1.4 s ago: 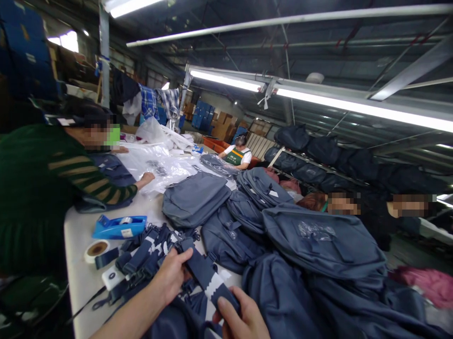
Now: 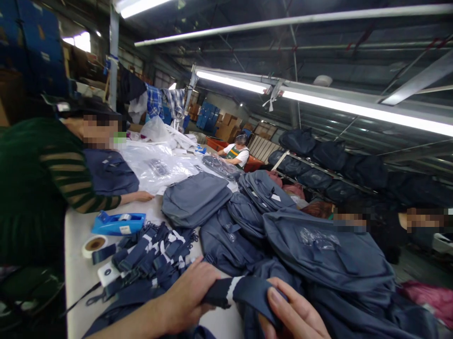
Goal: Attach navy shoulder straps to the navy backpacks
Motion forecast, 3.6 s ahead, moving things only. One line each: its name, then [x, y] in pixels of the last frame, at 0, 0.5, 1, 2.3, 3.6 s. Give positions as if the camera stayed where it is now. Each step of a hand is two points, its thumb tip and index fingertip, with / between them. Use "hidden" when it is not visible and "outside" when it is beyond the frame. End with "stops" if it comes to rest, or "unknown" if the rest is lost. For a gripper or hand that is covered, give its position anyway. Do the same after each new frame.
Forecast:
navy backpack: [131, 309] [131, 309] [131, 309] [131, 309] outside
navy shoulder strap: [239, 292] [206, 285] [203, 278] [59, 336] hidden
left hand: [208, 316]/[219, 281] [205, 261]/[212, 279] [197, 288]/[216, 260] [47, 322]/outside [102, 323]/[96, 334]

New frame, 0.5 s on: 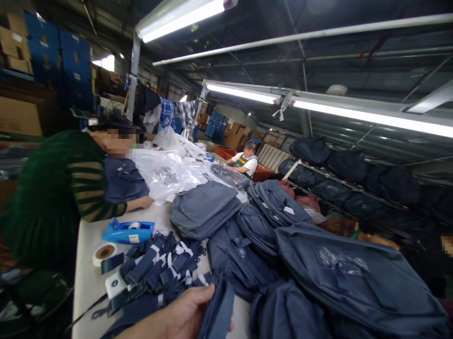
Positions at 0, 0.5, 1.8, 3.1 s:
navy backpack: [136, 317] [136, 317] [136, 317] outside
navy shoulder strap: [218, 309] [216, 301] outside hidden
left hand: [217, 280]/[224, 301] [210, 314]/[230, 281] outside [109, 338]/outside

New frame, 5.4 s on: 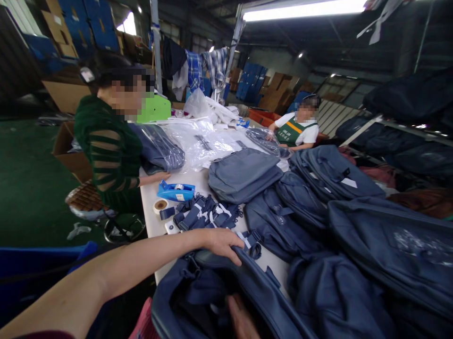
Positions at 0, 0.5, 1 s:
navy backpack: [226, 297] [233, 325] outside
left hand: [239, 268]/[235, 261] [235, 304]/[271, 290] outside

